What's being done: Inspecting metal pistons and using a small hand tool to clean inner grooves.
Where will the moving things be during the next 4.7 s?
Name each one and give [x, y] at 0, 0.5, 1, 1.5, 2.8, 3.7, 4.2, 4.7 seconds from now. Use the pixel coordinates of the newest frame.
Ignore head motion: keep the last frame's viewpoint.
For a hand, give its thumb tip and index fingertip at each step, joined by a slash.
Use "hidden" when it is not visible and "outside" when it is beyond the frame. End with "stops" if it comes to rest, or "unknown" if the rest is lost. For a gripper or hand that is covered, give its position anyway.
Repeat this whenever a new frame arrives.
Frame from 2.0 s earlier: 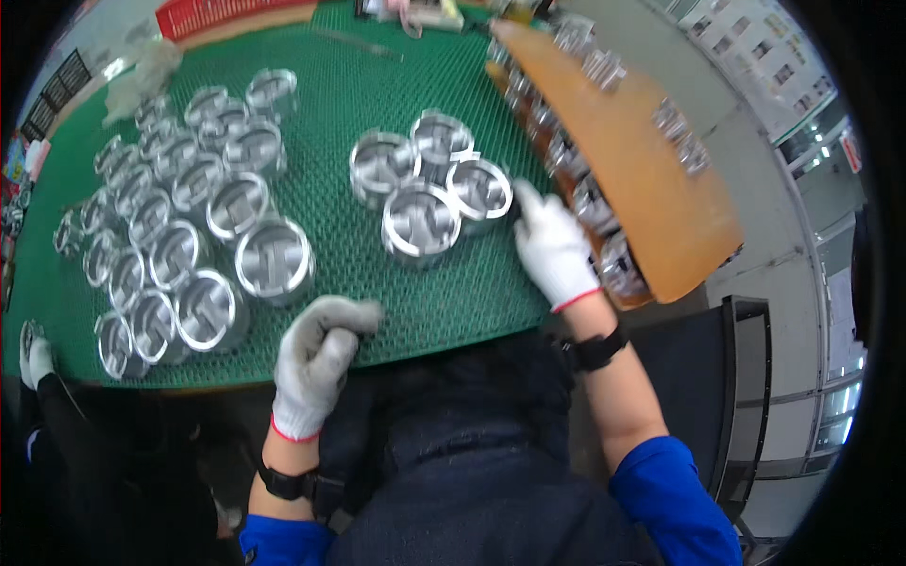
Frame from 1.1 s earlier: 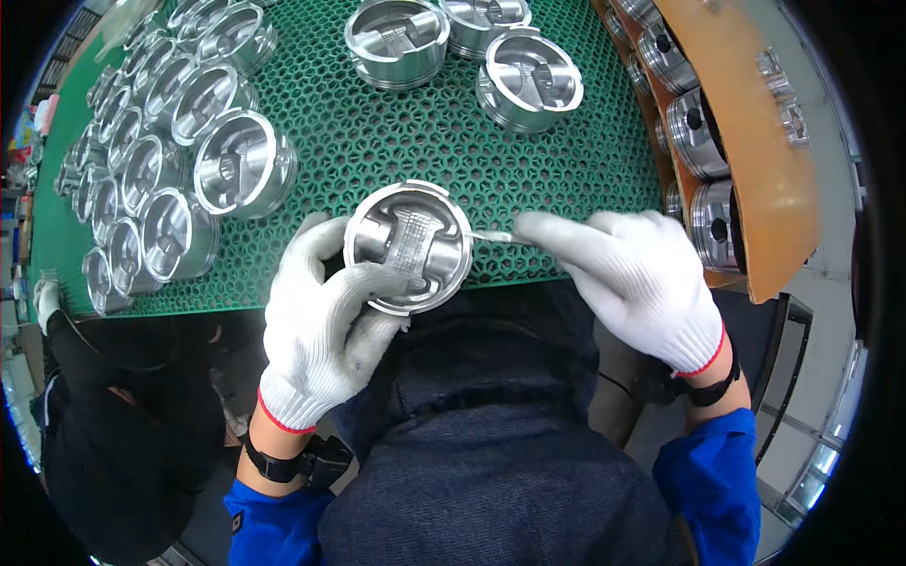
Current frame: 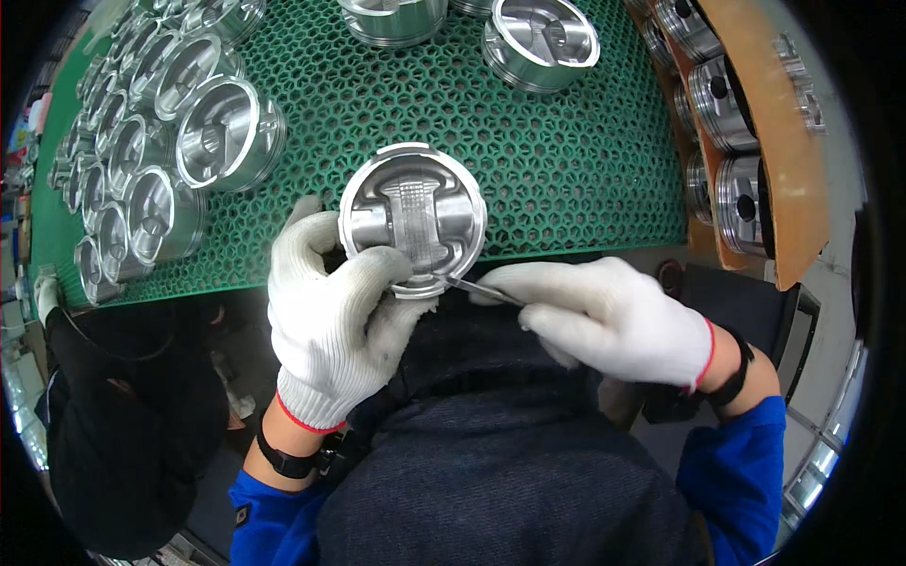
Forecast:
thin metal deburring tool: [486, 291] [651, 234] [526, 223] [492, 286] [637, 153] [629, 156] [573, 209] [501, 272]
aluminium piston: [413, 221] [418, 190] [438, 215] [438, 211] [249, 233] [77, 253] stops
aluminium piston: [541, 42] [541, 42] [541, 42] [541, 42] [541, 42] [541, 42] [423, 221] [425, 223]
left hand: [407, 295]/[398, 270] [428, 273]/[402, 189] [431, 287]/[413, 247] [444, 288]/[419, 252] [162, 309]/[194, 256] [452, 152]/[546, 48] [390, 285]/[413, 242] [422, 299]/[414, 257]
right hand: [525, 325]/[482, 273] [650, 241]/[600, 176] [577, 244]/[542, 211] [520, 309]/[476, 264] [639, 156]/[597, 124] [642, 166]/[582, 138] [621, 209]/[565, 180] [570, 285]/[526, 258]

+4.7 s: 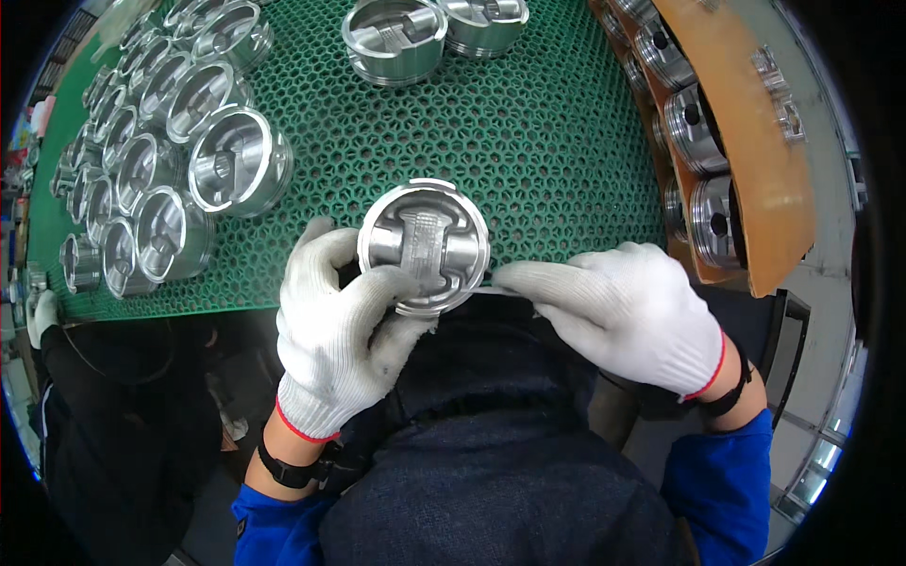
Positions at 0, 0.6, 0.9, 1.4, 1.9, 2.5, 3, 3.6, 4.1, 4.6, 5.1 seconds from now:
thin metal deburring tool: [493, 290] [534, 262] [571, 236] [521, 242] [553, 225] [588, 205] [570, 207] [469, 198] [473, 294] [590, 236] [503, 258]
aluminium piston: [423, 246] [429, 247] [441, 229] [438, 237] [426, 240] [83, 273] [66, 276] [66, 276] [66, 276] hidden hidden
aluminium piston: [395, 38] [395, 38] [395, 38] [395, 38] [395, 38] [395, 38] [398, 32] [403, 243] [409, 241] [430, 222] [434, 243]
left hand: [419, 317]/[413, 278] [400, 311]/[385, 240] [441, 305]/[421, 234] [434, 306]/[422, 266] [413, 309]/[405, 283] [98, 286]/[82, 280] [403, 71]/[402, 31] [403, 313]/[394, 278] [424, 311]/[404, 276] [448, 313]/[408, 221] [435, 312]/[417, 274]
right hand: [556, 301]/[516, 276] [570, 295]/[514, 262] [620, 256]/[578, 214] [577, 268]/[540, 228] [518, 354]/[457, 327] [594, 215]/[554, 197] [585, 230]/[536, 207] [528, 220]/[499, 195] [524, 311]/[496, 285] [616, 263]/[568, 225] [563, 287]/[527, 252]

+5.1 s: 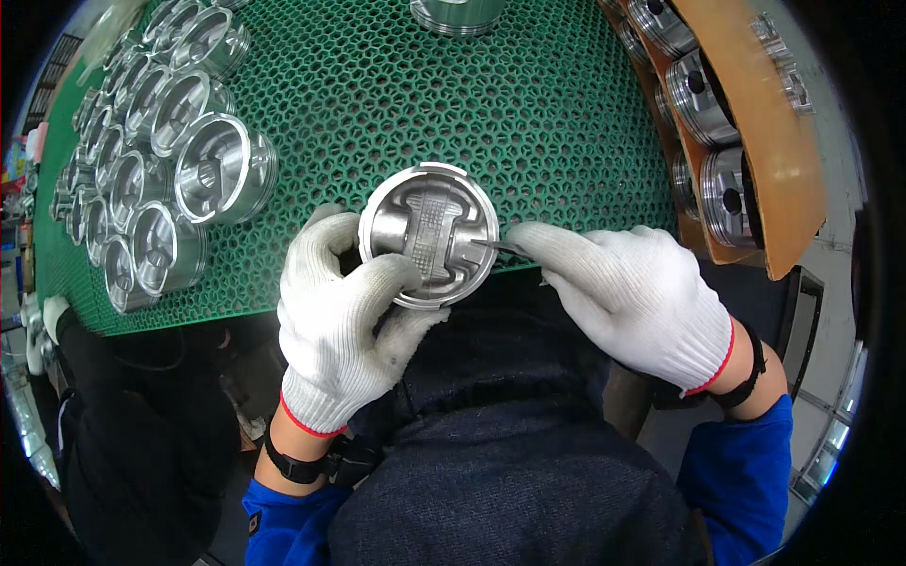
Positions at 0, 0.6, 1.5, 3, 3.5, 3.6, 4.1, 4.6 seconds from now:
thin metal deburring tool: [501, 248] [533, 215] [576, 169] hidden [516, 188] [508, 173] [513, 225] [485, 304]
aluminium piston: [429, 235] [416, 242] [82, 279] stops
aluminium piston: [457, 13] [457, 13] [457, 13] [420, 238] [427, 215] stops
left hand: [434, 307]/[411, 270] [410, 319]/[393, 285] [404, 104]/outside [419, 312]/[405, 254] [422, 287]/[412, 240] [427, 288]/[413, 248] [438, 288]/[417, 261] [443, 278]/[427, 253]
right hand: [567, 275]/[526, 240] [527, 340]/[471, 324] [595, 196]/[545, 176] [529, 356]/[465, 339] [580, 210]/[543, 183] [573, 207]/[537, 180] [569, 263]/[539, 224] [512, 292]/[476, 263]

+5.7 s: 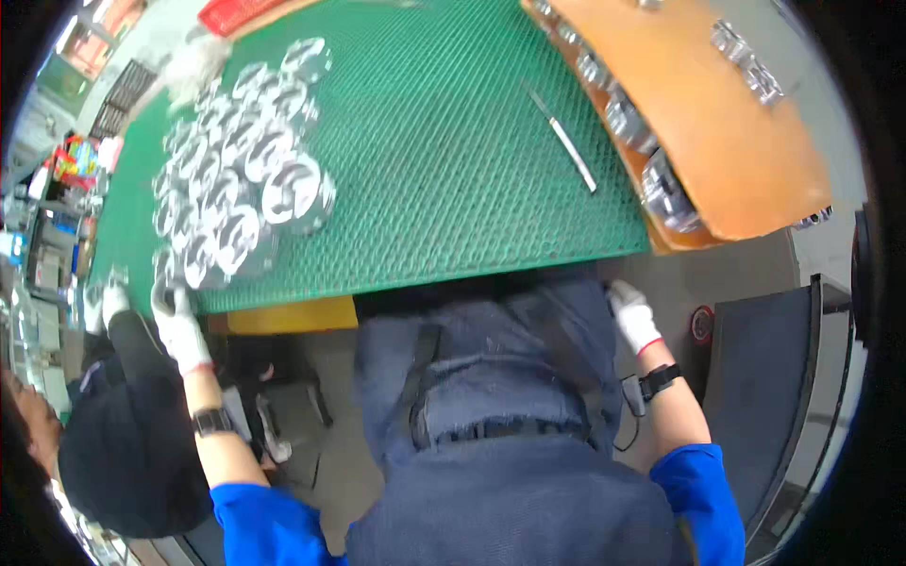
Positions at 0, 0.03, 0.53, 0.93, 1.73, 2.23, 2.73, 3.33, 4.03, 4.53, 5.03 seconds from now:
bunch of aluminium pistons: [732, 45] [732, 45] [732, 45] [732, 45] [732, 45] [732, 45] [732, 45] [732, 45] [658, 5] outside outside
left hand: [175, 289]/[158, 286] [171, 292]/[153, 287] [383, 266]/[375, 234] [379, 281]/[379, 244] [388, 284]/[384, 245] [411, 257]/[402, 221] [394, 246]/[388, 222] [381, 259]/[371, 231] [390, 265]/[380, 238] [389, 273]/[381, 247] [399, 280]/[388, 246]
right hand: [604, 293]/[600, 285] [597, 296]/[595, 289] [562, 297]/[564, 290] [535, 297]/[534, 286] unknown

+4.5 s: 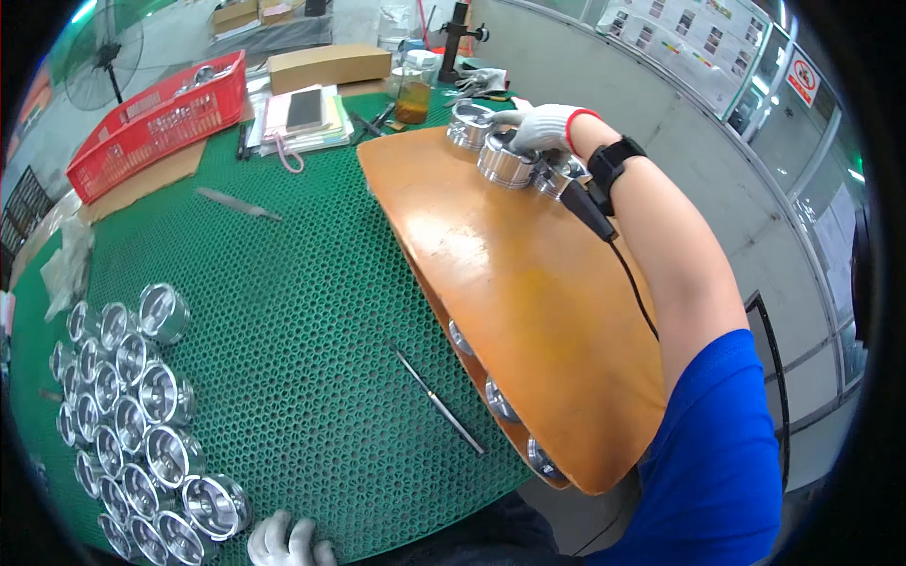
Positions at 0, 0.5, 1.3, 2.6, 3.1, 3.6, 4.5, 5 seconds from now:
bunch of aluminium pistons: [517, 153] [482, 161] [320, 316] stops
orange-brown divider board: [545, 290] [545, 290] [545, 290] [585, 268] [595, 318] hidden outside outside
left hand: [322, 539]/[306, 521] [330, 538]/[311, 518] [329, 531]/[311, 514] [587, 325]/[560, 283] outside/[694, 496] unknown
right hand: [511, 148]/[490, 124] [485, 156]/[481, 130] [326, 321]/[301, 272] [712, 319]/[690, 297] unknown

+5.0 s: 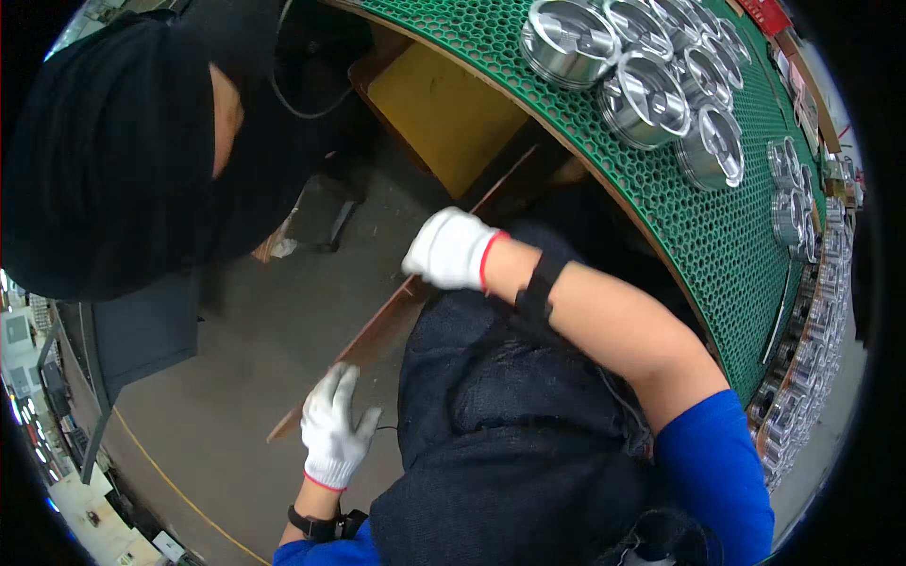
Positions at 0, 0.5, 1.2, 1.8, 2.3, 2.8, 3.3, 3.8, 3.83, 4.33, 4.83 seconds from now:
thin metal deburring tool: [776, 318] [776, 318] [776, 318] [780, 285] [764, 312] [755, 340] [758, 337] [755, 345] [756, 343] [768, 346] [747, 314]
bunch of aluminium pistons: [793, 201] [793, 201] [793, 201] [793, 201] [793, 201] [793, 201] [793, 201] [778, 194] [778, 194] [766, 209] [766, 209]
aluminium piston: [788, 218] [788, 218] [788, 218] [788, 218] [788, 218] [788, 218] [788, 218] [760, 199] [760, 198] [746, 241] [693, 281]
orange-brown divider board: [403, 297] [408, 310] [418, 175] [506, 203] stops
pair of aluminium pistons: [706, 120] [706, 120] [706, 120] [706, 120] [713, 125] [607, 26] [775, 42] stops
left hand: [366, 409]/[351, 377] [329, 408]/[325, 394] [397, 120]/[389, 120] [451, 171]/[452, 127] [681, 116]/[690, 87] [541, 11]/outside [673, 28]/[709, 30] [773, 185]/[780, 196] [772, 184]/[778, 196] [730, 263]/[759, 253] [673, 310]/[701, 287]
right hand: [427, 278]/[418, 281] [430, 294]/[425, 297] [648, 385]/[640, 362] [757, 320]/[775, 298] [750, 350]/[769, 321] [744, 374]/[742, 344] [747, 372]/[746, 338] [744, 379]/[745, 342] [745, 379]/[746, 343] [764, 360]/[752, 334] [753, 352]/[755, 322]

